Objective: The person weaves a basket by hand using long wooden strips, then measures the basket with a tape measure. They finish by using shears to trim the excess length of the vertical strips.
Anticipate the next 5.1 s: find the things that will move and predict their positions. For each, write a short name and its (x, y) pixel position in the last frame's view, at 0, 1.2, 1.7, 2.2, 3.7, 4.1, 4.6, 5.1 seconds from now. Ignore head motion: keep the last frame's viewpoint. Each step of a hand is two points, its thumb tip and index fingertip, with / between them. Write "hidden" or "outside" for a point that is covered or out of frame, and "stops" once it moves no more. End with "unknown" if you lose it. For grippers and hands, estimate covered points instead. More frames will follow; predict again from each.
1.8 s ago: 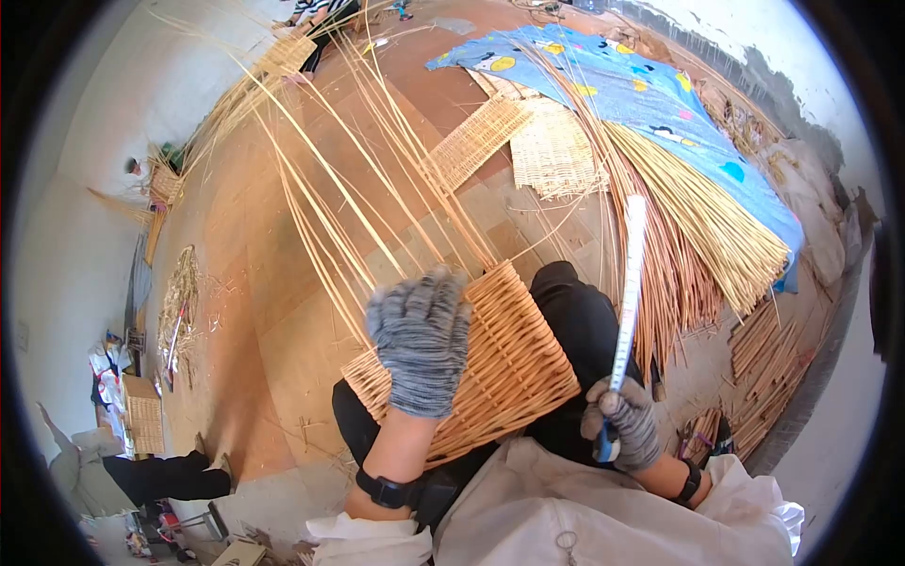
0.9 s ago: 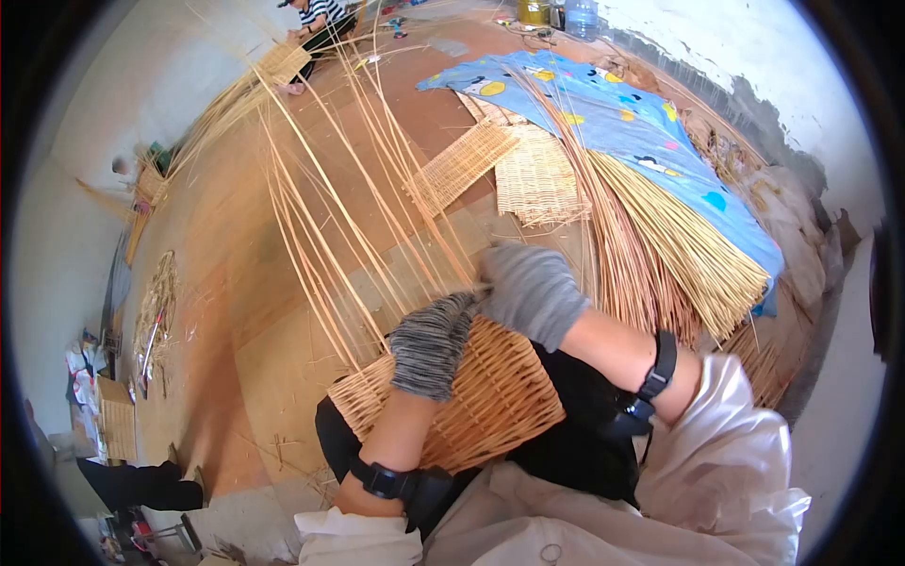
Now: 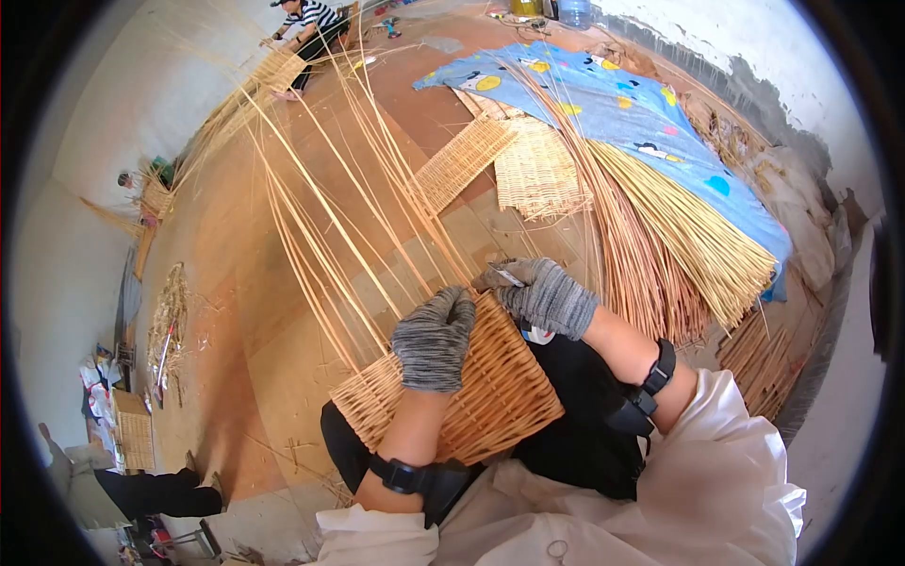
partly woven wicker basket: (452, 382) (371, 467) (409, 431) (411, 420) (427, 396) (421, 405) (423, 397) (429, 389)
blue and white tape measure: (537, 331) (626, 340) (616, 417) hidden (438, 512) (434, 530) (472, 513) (472, 513)
left hand: (465, 299)/(454, 293) (445, 418)/(384, 394) (299, 434)/(291, 413) (297, 403)/(308, 395) (333, 357)/(331, 347) (341, 382)/(344, 370) (355, 357)/(360, 347) (366, 360)/(373, 348)
right hand: (492, 292)/(477, 283) (607, 271)/(601, 294) (592, 365)/(588, 376) (476, 379)/(481, 366) (403, 463)/(406, 474) (412, 499)/(410, 493) (445, 476)/(444, 481) (449, 482)/(446, 480)

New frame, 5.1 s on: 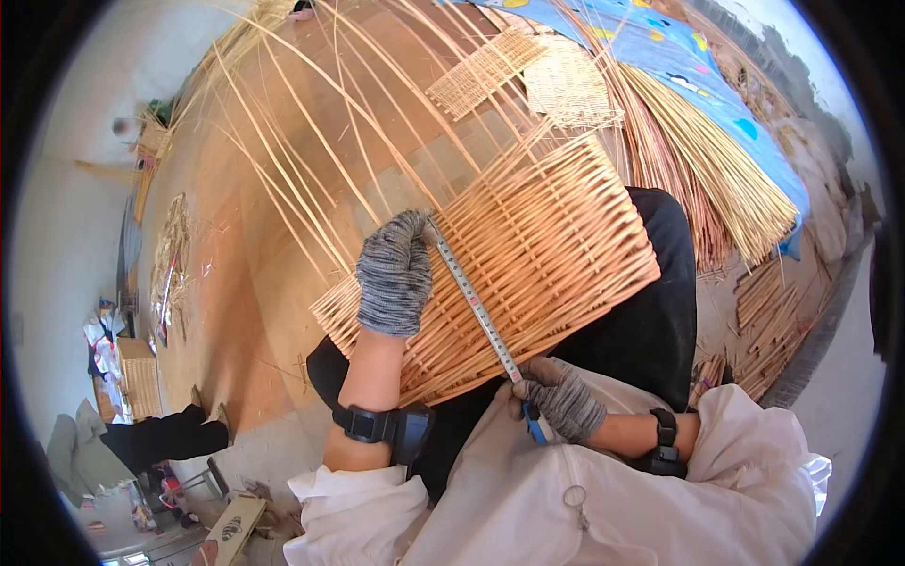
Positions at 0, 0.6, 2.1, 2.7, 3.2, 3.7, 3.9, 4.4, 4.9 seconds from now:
partly woven wicker basket: (495, 272) (502, 258) (508, 253) (523, 258) (510, 256) (510, 254) (508, 258) stops
blue and white tape measure: (537, 423) (614, 387) (643, 375) (608, 393) (627, 377) (614, 402) (596, 410) (563, 419) (608, 405)
left hand: (418, 237)/(428, 222) (427, 179)/(419, 172) (449, 156)/(453, 151) (507, 191)/(516, 169) (460, 154)/(453, 131) (456, 155)/(456, 137) (470, 165)/(458, 149) (477, 198)/(457, 193) (456, 189)/(444, 184)
right hand: (513, 386)/(506, 384) (615, 337)/(601, 341) (624, 317)/(610, 329) (591, 348)/(575, 344) (624, 319)/(607, 324) (593, 355)/(583, 362) (572, 358)/(562, 367) (542, 369)/(531, 373) (592, 352)/(580, 362)

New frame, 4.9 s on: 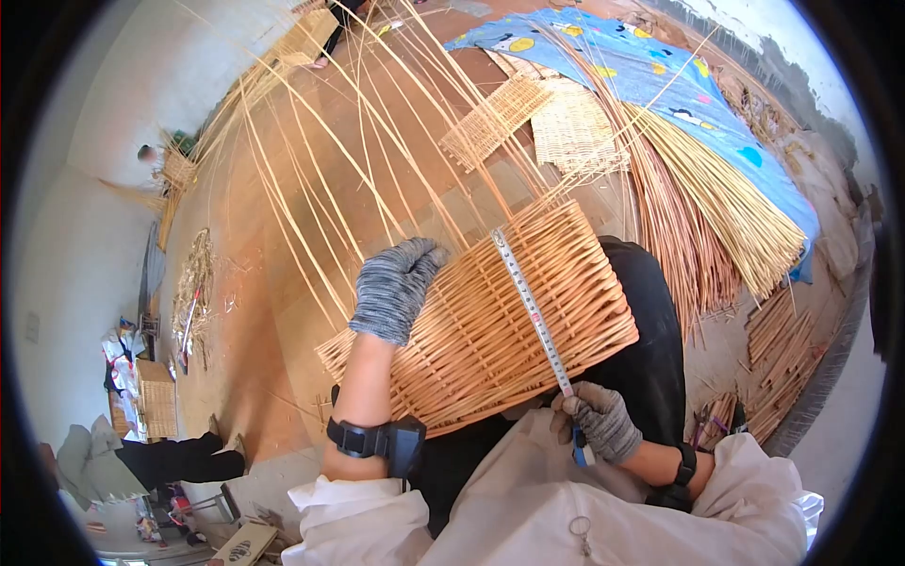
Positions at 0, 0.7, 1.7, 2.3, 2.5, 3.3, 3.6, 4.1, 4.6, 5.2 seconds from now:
partly woven wicker basket: (484, 320) (486, 316) (495, 321) (493, 315) (490, 316) (499, 316) (502, 313) (492, 312) (498, 303) (509, 300)
blue and white tape measure: (581, 449) (584, 447) (590, 451) (584, 439) (607, 426) (592, 454) (589, 444) (639, 408) (655, 414) (639, 255)
left hand: (440, 257)/(432, 251) (463, 220)/(434, 239) (484, 226)/(467, 219) (473, 238)/(474, 227) (496, 219)/(492, 205) (515, 256)/(494, 227) (514, 264)/(498, 221) (501, 222)/(486, 204) (538, 233)/(538, 214) (546, 214)/(536, 204)
right hand: (566, 400)/(556, 409) (572, 399)/(561, 405) (570, 398)/(560, 408) (574, 389)/(563, 396) (606, 375)/(593, 379) (574, 400)/(563, 410) (574, 397)/(561, 394) (634, 349)/(618, 360) (647, 358)/(633, 371) (604, 192)/(591, 190)

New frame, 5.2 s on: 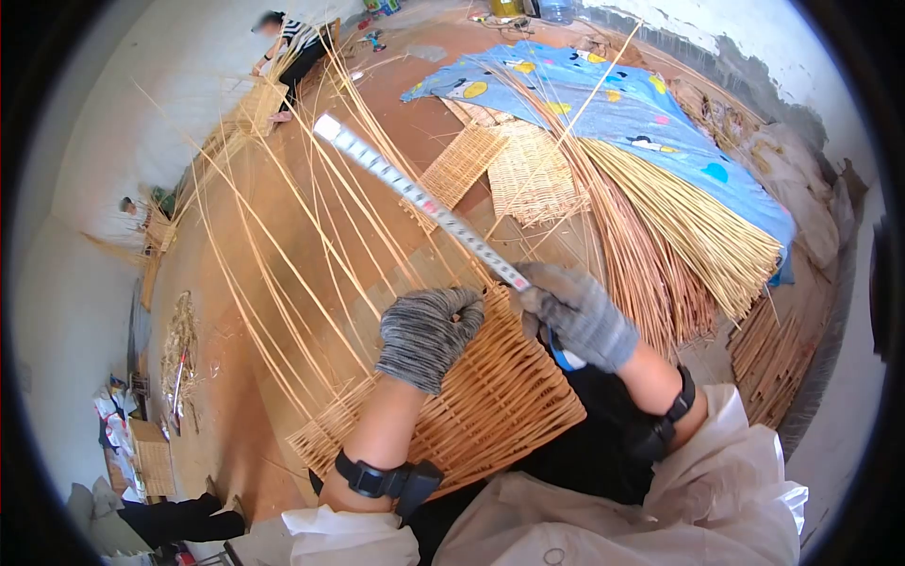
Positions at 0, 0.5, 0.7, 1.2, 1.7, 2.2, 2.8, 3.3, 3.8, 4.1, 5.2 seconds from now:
partly woven wicker basket: (445, 399) (436, 404) (436, 405) (441, 406) (446, 407) (411, 440) (401, 462) (401, 463) (431, 427) (428, 444) (440, 437)
blue and white tape measure: (567, 354) (557, 344) (555, 346) (555, 343) (559, 344) (613, 412) (571, 475) (517, 556) (486, 553) (503, 550) (535, 541)
left hand: (476, 311)/(468, 299) (470, 305)/(460, 297) (473, 305)/(463, 297) (466, 307)/(459, 299) (481, 310)/(474, 303) (518, 330)/(484, 309) (310, 458)/(290, 431) (329, 456)/(307, 445) (370, 400)/(367, 373) (368, 422)/(361, 398) (413, 397)/(397, 367)
right hand: (525, 294)/(514, 290) (510, 297)/(501, 300) (513, 302)/(503, 304) (503, 309)/(493, 297) (517, 307)/(507, 303) (641, 352)/(620, 360) (553, 415)/(548, 427) (481, 507)/(487, 513) (461, 513)/(453, 508) (474, 518)/(475, 519) (507, 498)/(497, 496)

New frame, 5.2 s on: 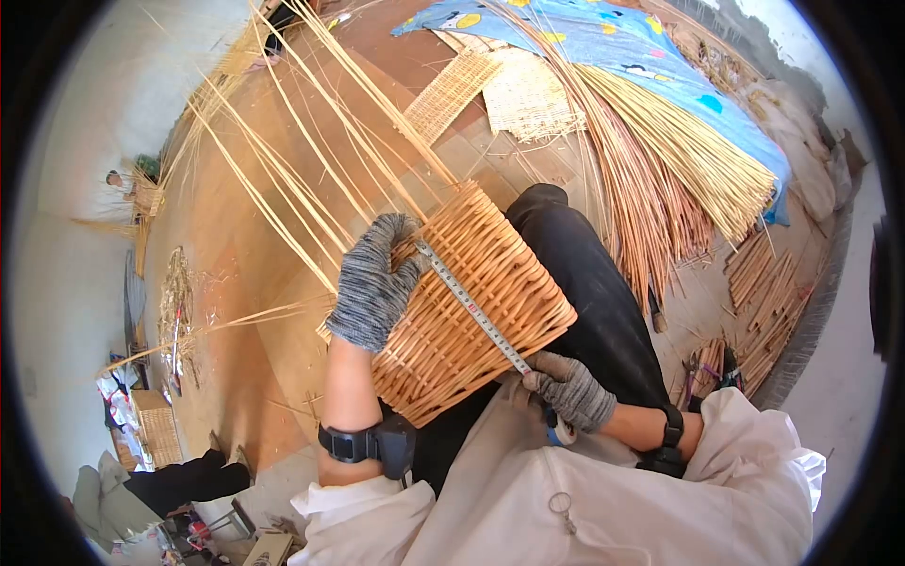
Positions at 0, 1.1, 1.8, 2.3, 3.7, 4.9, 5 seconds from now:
partly woven wicker basket: (452, 304) (435, 309) (447, 311) (443, 309) (433, 308) (430, 299) (431, 298)
blue and white tape measure: (559, 427) (556, 430) (553, 438) (551, 415) (583, 371) (540, 221) (541, 212)
left hand: (423, 260)/(406, 229) (395, 226)/(393, 221) (404, 251)/(404, 237) (407, 234)/(402, 221) (424, 255)/(415, 239) (429, 188)/(418, 186) (430, 188)/(419, 184)
right hand: (526, 375)/(514, 378) (533, 373)/(531, 379) (527, 382)/(522, 391) (549, 352)/(538, 361) (581, 305)/(568, 301) (462, 193)/(466, 180) (455, 187)/(471, 175)

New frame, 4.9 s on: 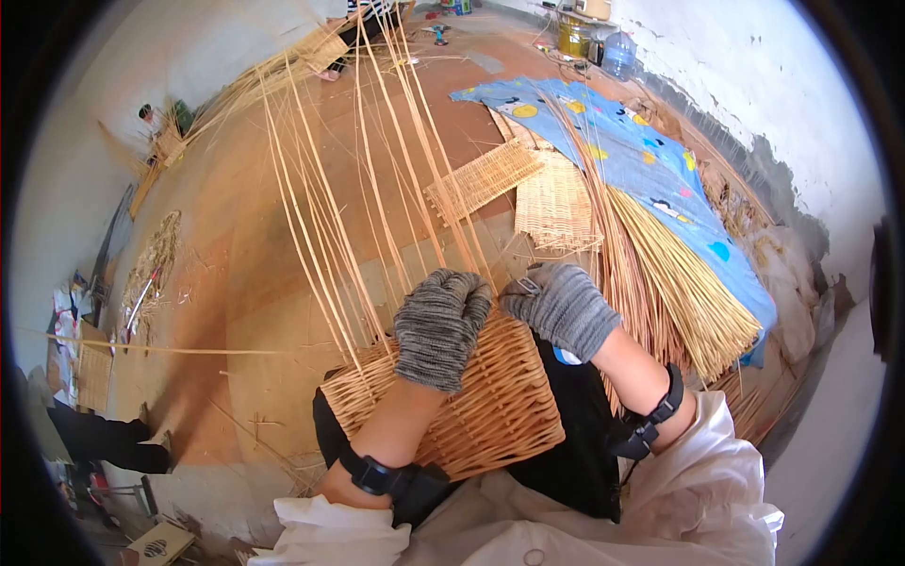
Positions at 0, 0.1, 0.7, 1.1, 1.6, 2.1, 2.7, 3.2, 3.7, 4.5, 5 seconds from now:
blue and white tape measure: (567, 352) (569, 343) (561, 340) (576, 344) (587, 355) (598, 366) (577, 349) (565, 335) (572, 340) (572, 343) (582, 340)
left hand: (482, 293)/(471, 287) (482, 293)/(472, 285) (500, 343)/(477, 298) (507, 351)/(488, 311) (511, 370)/(475, 327) (478, 394)/(466, 360) (476, 354)/(461, 322) (492, 319)/(497, 297) (497, 331)/(497, 308) (477, 319)/(475, 307) (484, 313)/(487, 301)
right hand: (509, 308)/(514, 295) (503, 299)/(517, 290) (499, 299)/(516, 296) (510, 301)/(511, 288) (524, 315)/(508, 302) (553, 315)/(544, 304) (523, 310)/(513, 291) (524, 308)/(514, 296) (533, 316)/(517, 302) (523, 307)/(512, 294) (523, 308)/(514, 300)

